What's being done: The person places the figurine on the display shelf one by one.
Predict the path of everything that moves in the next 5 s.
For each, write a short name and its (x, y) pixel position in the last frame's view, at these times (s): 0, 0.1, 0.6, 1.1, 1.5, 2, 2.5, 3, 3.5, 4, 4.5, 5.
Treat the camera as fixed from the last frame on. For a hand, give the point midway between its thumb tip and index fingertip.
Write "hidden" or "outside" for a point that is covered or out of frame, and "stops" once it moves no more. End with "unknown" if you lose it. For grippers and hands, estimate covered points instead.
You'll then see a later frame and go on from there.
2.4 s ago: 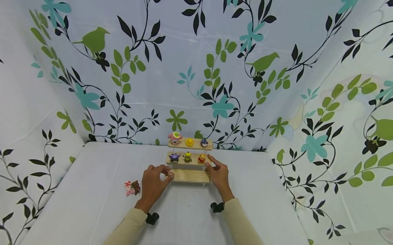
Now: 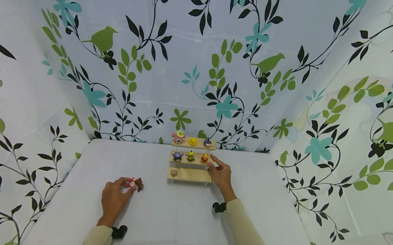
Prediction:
pink and white figurine: (132, 184) (131, 182) (131, 180) (128, 179) (128, 176) (140, 170) (156, 167) (177, 167) (188, 170) stops
left hand: (130, 183) (129, 182) (127, 178) (126, 179) (127, 175) (138, 168) (155, 165) (177, 164) (188, 168) (188, 170) (186, 168) (177, 166)

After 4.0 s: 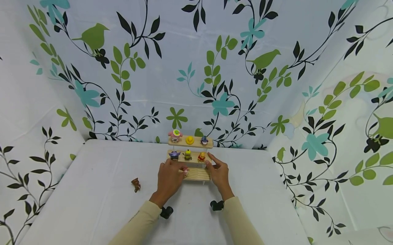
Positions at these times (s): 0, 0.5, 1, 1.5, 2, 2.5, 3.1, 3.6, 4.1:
brown bear figurine: (136, 184) (136, 184) (136, 184) (135, 183) (135, 182) (136, 183) (138, 178) (136, 174) (139, 168)
left hand: (185, 169) (183, 167) (174, 166) (147, 171) (133, 180) (137, 182) (136, 177) (135, 174) (137, 169)

